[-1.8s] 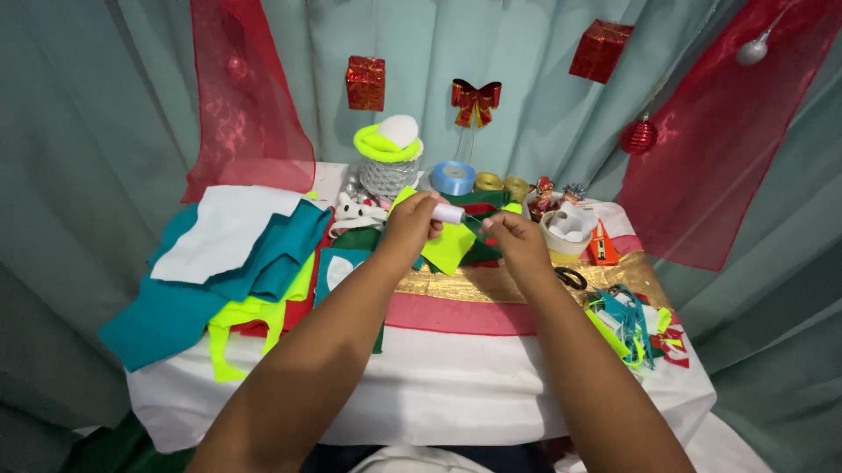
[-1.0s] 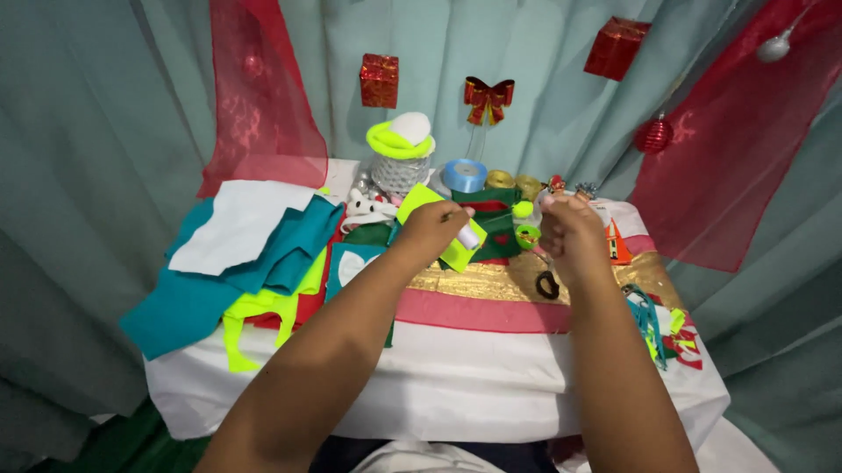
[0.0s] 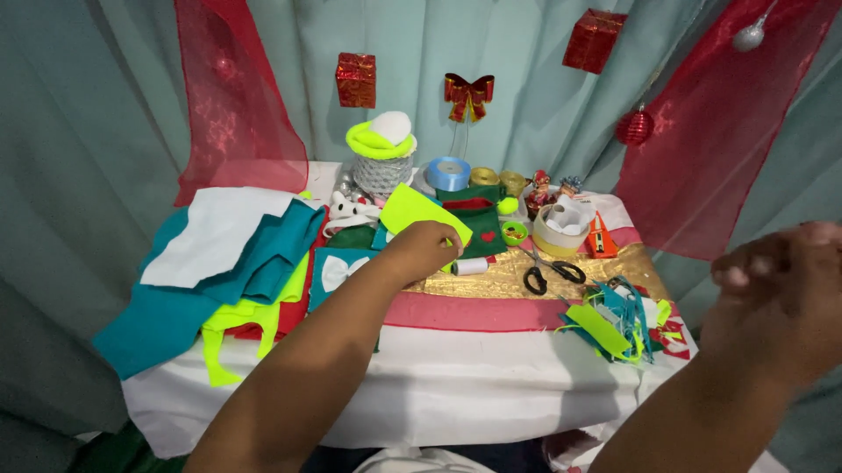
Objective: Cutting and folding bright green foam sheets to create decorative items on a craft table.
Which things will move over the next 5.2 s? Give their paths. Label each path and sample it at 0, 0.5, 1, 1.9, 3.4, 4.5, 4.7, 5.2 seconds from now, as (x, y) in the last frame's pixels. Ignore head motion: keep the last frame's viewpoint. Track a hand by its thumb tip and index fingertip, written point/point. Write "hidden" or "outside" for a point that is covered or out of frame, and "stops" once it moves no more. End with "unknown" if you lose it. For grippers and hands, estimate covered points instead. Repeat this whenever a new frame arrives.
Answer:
black-handled scissors: (543, 267) (543, 267) (543, 267) (543, 267) (543, 267) (535, 268) (535, 268) (538, 250)
left hand: (457, 248)/(463, 255) (476, 221)/(488, 216) (453, 199)/(455, 219) (434, 206)/(435, 225) (469, 231)/(472, 230) (447, 213)/(452, 216) (450, 215)/(457, 219) (451, 220)/(460, 219)
right hand: (812, 222)/(793, 249) (556, 230)/(561, 239) (482, 202)/(479, 207) (512, 192)/(513, 196) (505, 218)/(507, 219) (535, 290)/(556, 289) (533, 289)/(546, 294) (525, 261)/(523, 260)

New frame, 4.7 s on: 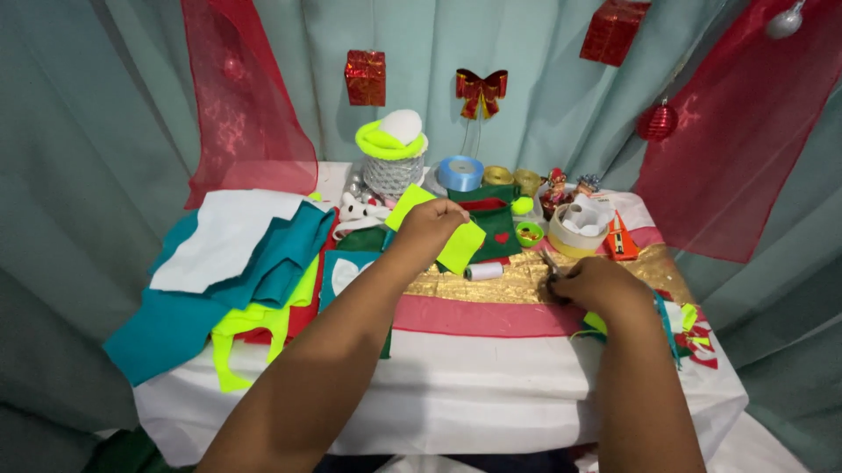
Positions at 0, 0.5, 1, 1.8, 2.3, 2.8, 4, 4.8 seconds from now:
black-handled scissors: (555, 276) (558, 270) (534, 298) (529, 309) (543, 318) (589, 329) hidden (537, 292)
bright green rectangular sheet: (445, 235) (445, 235) (445, 235) (445, 235) (445, 235) (445, 235) (431, 228) (512, 172)
left hand: (462, 215)/(469, 219) (463, 221)/(472, 219) (509, 249)/(507, 258) (508, 249)/(507, 261) (510, 258)/(510, 270) (501, 245)/(506, 257) (362, 146)/(367, 149) (262, 56)/(282, 58)
right hand: (548, 291)/(563, 296) (540, 264)/(539, 262) (540, 286)/(515, 299) (528, 299)/(515, 317) (529, 312)/(534, 324) (593, 326)/(589, 303) (458, 240)/(470, 226) (539, 176)/(536, 168)

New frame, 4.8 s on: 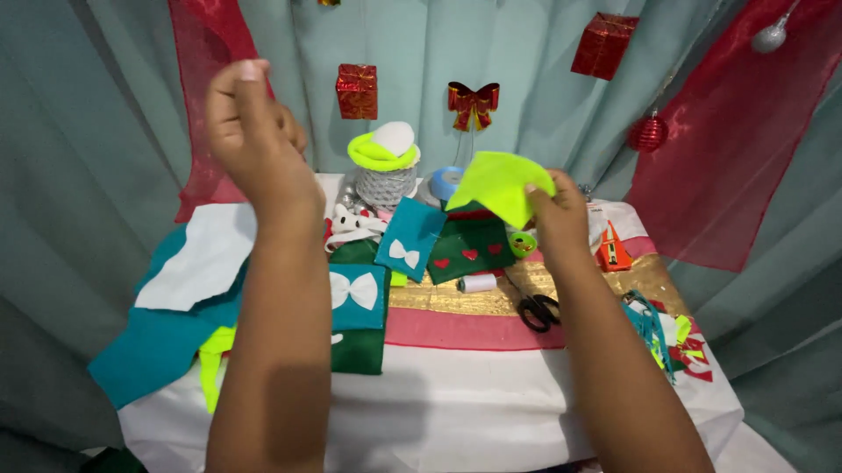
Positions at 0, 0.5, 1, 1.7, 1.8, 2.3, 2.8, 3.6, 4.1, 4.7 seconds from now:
bright green rectangular sheet: (501, 185) (477, 248) stops
small clear needle case: hidden hidden hidden hidden hidden (606, 247) (554, 310) stops
left hand: (248, 74)/(269, 75) (413, 178)/(420, 179) (449, 213)/(456, 214) (458, 220)/(464, 223) (458, 218)/(464, 221) (450, 208)/(457, 212) (466, 206)/(474, 213) (466, 221)/(465, 224) (484, 219)/(486, 220) (436, 182)/(447, 187)
right hand: (530, 187)/(527, 179) (574, 203)/(572, 195) (670, 219)/(668, 206) (574, 308)/(580, 307) (578, 300)/(585, 297) (595, 199)/(593, 195) (600, 179)/(596, 187) (543, 183)/(545, 180) (490, 212)/(488, 214) (520, 201)/(520, 200)

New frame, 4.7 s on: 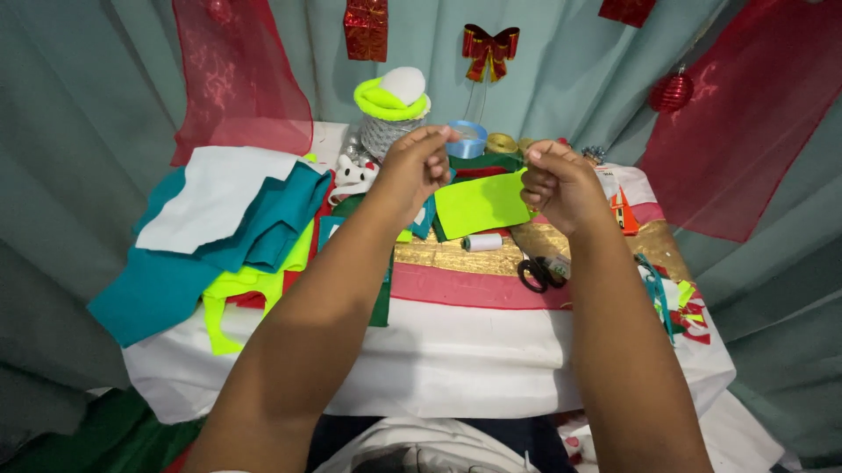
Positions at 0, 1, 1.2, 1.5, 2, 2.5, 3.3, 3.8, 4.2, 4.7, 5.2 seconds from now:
bright green rectangular sheet: (482, 205) (482, 205) (482, 205) (488, 205) (488, 204) (482, 179) (498, 212) (492, 190) (470, 154) (460, 149) (433, 130)
left hand: (447, 130)/(458, 136) (434, 140)/(440, 141) (460, 171)/(460, 187) (458, 194)/(455, 180) (459, 201)/(451, 193) (467, 167)/(466, 149) (457, 184)/(475, 187) (459, 169)/(470, 141) (473, 152)/(467, 142) (455, 137)/(458, 137) (457, 143)/(446, 138)
right hand: (532, 156)/(532, 155) (578, 166)/(578, 142) (618, 127)/(617, 119) (639, 128)/(638, 124) (579, 138)/(571, 138) (523, 170)/(517, 167) (526, 178)/(522, 179) (495, 185)/(487, 193) (520, 141)/(490, 180) (483, 179)/(488, 185) (479, 191)/(483, 169)

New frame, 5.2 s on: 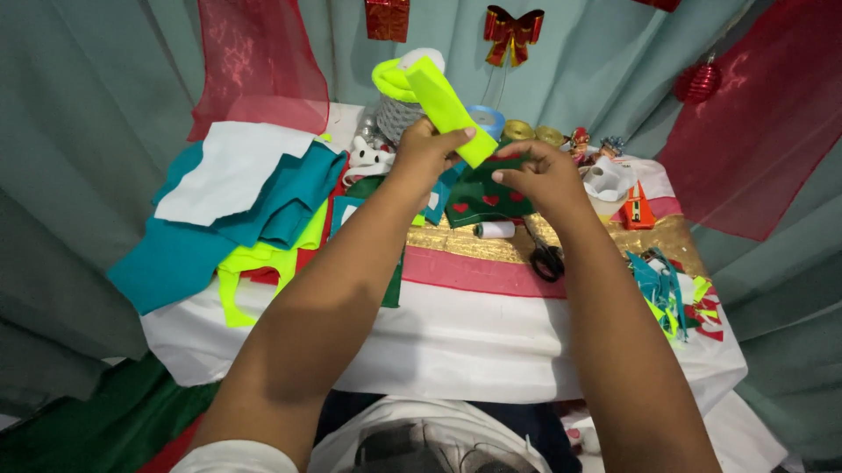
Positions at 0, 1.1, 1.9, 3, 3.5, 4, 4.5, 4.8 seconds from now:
left hand: (476, 126)/(464, 122) (476, 136)/(487, 125) (476, 128)/(471, 93) (476, 126)/(470, 98) (473, 121)/(469, 95) (465, 117)/(468, 97) (481, 135)/(487, 106) (482, 131)/(490, 105)
right hand: (495, 176)/(500, 154) (623, 126)/(625, 126) (496, 168)/(501, 158) (493, 160)/(493, 159) (492, 162)/(494, 151) (496, 159)/(498, 154) (503, 152)/(505, 151) (505, 151)/(510, 149)

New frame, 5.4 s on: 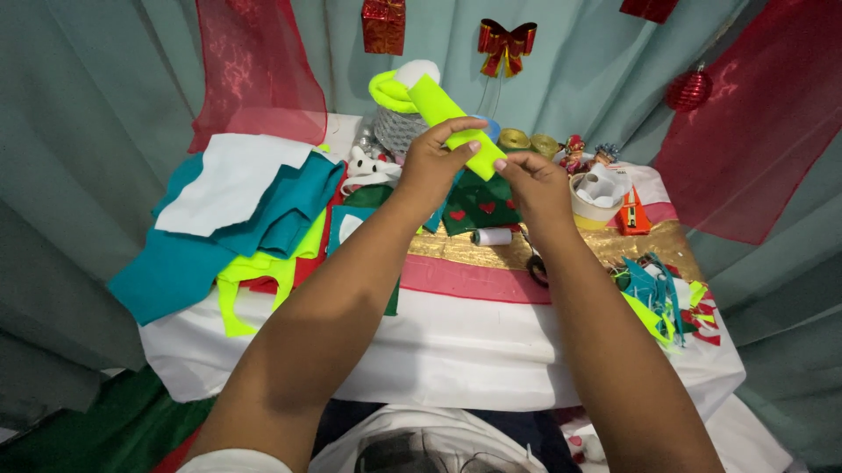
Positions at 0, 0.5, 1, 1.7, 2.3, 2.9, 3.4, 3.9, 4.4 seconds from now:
bright green rectangular sheet: (457, 126) (456, 132) (454, 132) (453, 134) (437, 125) (455, 126) (458, 129) (457, 129) (440, 122)
left hand: (476, 141)/(483, 117) (484, 152)/(486, 122) (495, 174)/(500, 151) (494, 174)/(501, 150) (480, 146)/(482, 123) (491, 162)/(501, 140) (492, 167)/(500, 144) (489, 165)/(497, 139) (480, 154)/(479, 126)

